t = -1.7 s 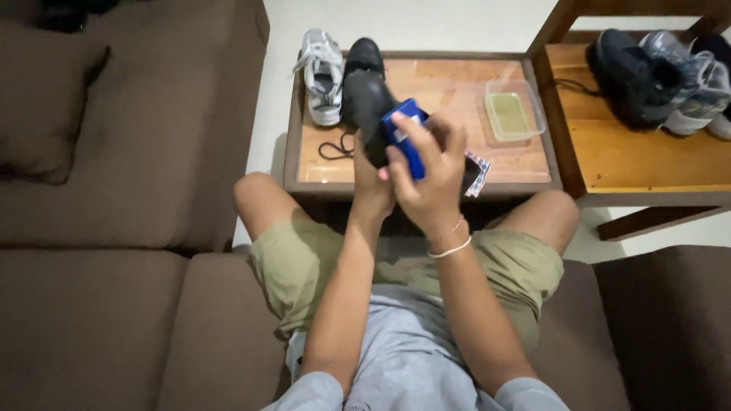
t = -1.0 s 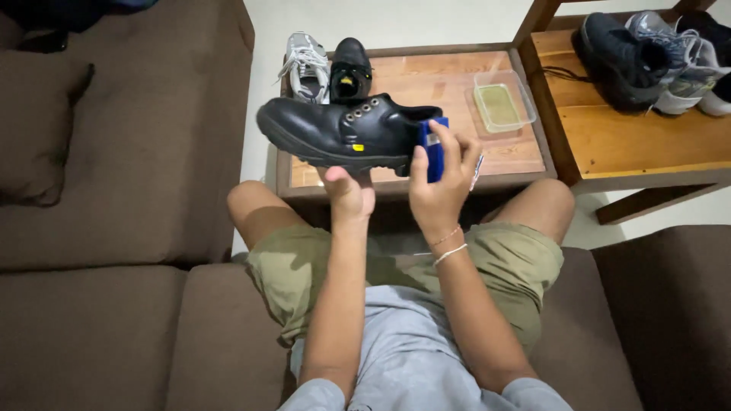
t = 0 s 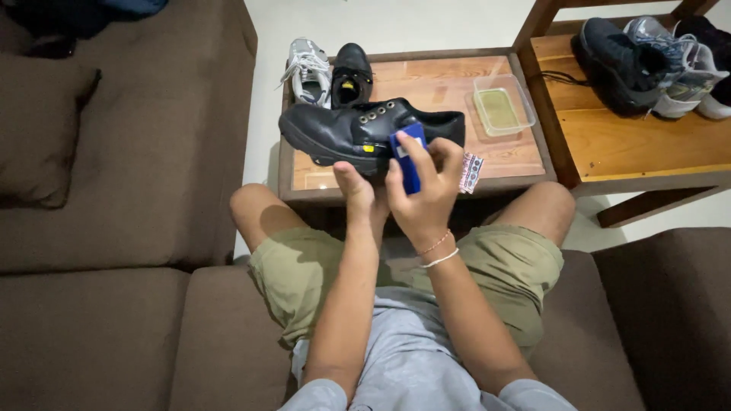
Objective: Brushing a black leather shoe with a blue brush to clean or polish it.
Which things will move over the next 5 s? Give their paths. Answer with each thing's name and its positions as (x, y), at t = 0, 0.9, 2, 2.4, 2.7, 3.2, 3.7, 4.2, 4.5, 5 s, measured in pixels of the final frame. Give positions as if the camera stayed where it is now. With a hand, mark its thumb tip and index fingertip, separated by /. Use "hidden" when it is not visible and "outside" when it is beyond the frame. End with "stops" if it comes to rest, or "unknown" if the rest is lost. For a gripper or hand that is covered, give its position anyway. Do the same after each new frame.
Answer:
black leather shoe: (368, 135) (346, 141) (377, 138) (388, 157) (379, 146) (388, 146) (384, 143) (377, 128) (367, 129) (350, 134)
blue shoe brush: (410, 156) (454, 147) (430, 150) (429, 154) (414, 168) (417, 148) (410, 132) (400, 135) (389, 178) (414, 162)
left hand: (359, 137)/(358, 117) (294, 152)/(325, 138) (400, 180)/(363, 123) (390, 185)/(367, 119) (388, 179)/(365, 123) (394, 206)/(370, 127) (393, 199)/(366, 126) (378, 182)/(367, 122) (355, 166)/(338, 121) (337, 147)/(315, 120)
right hand: (394, 161)/(401, 135) (446, 153)/(454, 127) (418, 155)/(428, 126) (418, 163)/(425, 132) (406, 179)/(410, 149) (407, 160)/(416, 126) (396, 141)/(402, 108) (386, 145)/(389, 112) (378, 189)/(379, 162) (401, 168)/(408, 143)

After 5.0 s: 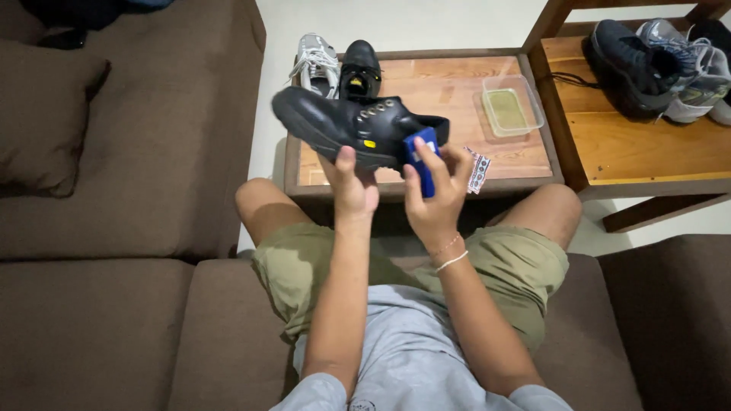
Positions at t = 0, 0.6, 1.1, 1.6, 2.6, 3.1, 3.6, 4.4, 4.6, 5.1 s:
black leather shoe: (360, 129) (377, 129) (378, 133) (366, 136) (380, 153) (390, 130) (390, 118) (385, 132) (373, 140) (350, 147)
blue shoe brush: (424, 160) (408, 160) (407, 166) (428, 169) (423, 172) (414, 165) (409, 149) (406, 177) (422, 192) (423, 184)
left hand: (347, 142)/(325, 114) (380, 144)/(357, 119) (352, 144)/(355, 128) (334, 148)/(335, 128) (374, 180)/(356, 118) (386, 200)/(370, 123) (381, 195)/(379, 124) (355, 147)/(376, 122) (331, 142)/(360, 123) (292, 149)/(321, 124)
right hand: (410, 165)/(418, 140) (392, 166)/(402, 138) (394, 172)/(401, 147) (416, 173)/(425, 150) (416, 174)/(421, 146) (398, 176)/(406, 146) (392, 163)/(387, 137) (391, 188)/(391, 165) (406, 200)/(409, 180) (408, 193)/(413, 171)

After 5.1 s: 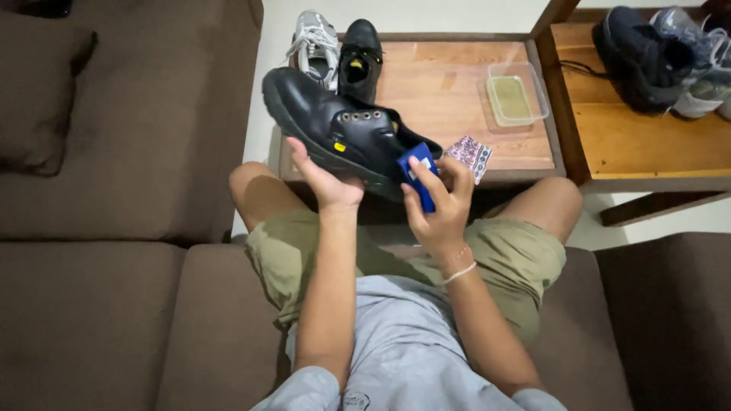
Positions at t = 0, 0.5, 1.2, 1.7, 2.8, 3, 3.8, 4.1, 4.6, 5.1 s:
black leather shoe: (347, 134) (364, 145) (419, 133) (416, 142) (410, 168) (418, 164) (413, 159) (404, 160) stops
blue shoe brush: (421, 175) (474, 158) (475, 159) (431, 166) (437, 152) (482, 115) (494, 112) (451, 150) (474, 120) (474, 112)
left hand: (286, 134)/(317, 109) (299, 123)/(340, 100) (402, 131)/(376, 100) (397, 173)/(390, 134) (392, 195)/(395, 137) (391, 195)/(396, 139) (388, 188)/(382, 131) (377, 188)/(381, 137) (386, 194)/(391, 139) (386, 193)/(391, 138)
right hand: (406, 184)/(412, 161) (489, 149)/(467, 144) (492, 159)/(487, 138) (436, 184)/(443, 157) (430, 169)/(421, 153) (469, 122)/(470, 95) (478, 117)/(482, 93) (438, 163)/(440, 144) (461, 129)/(466, 104) (464, 122)/(469, 94)

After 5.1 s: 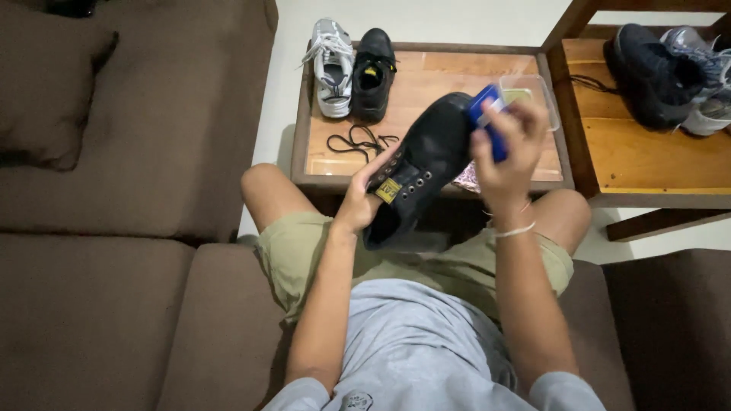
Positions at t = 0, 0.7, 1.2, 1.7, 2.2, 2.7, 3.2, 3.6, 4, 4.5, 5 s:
blue shoe brush: (489, 120) (465, 122) (495, 125) (439, 153) (497, 124) (501, 144) (444, 173) (456, 149) (463, 138) (437, 171) (436, 180)
left hand: (397, 197)/(404, 143) (382, 198)/(393, 141) (390, 202)/(398, 144) (400, 199)/(410, 140) (399, 200)/(407, 145) (399, 197)/(402, 141) (389, 183)/(390, 145) (391, 179)/(394, 156) (399, 183)/(403, 168) (393, 176)/(397, 168) (380, 175)/(390, 169)
right hand: (478, 129)/(484, 102) (451, 129)/(459, 103) (480, 130)/(495, 104) (427, 164)/(424, 146) (485, 130)/(488, 109) (490, 152)/(508, 124) (431, 186)/(441, 162) (438, 165)/(443, 143) (454, 149)/(458, 123) (428, 184)/(428, 163) (425, 191)/(428, 168)

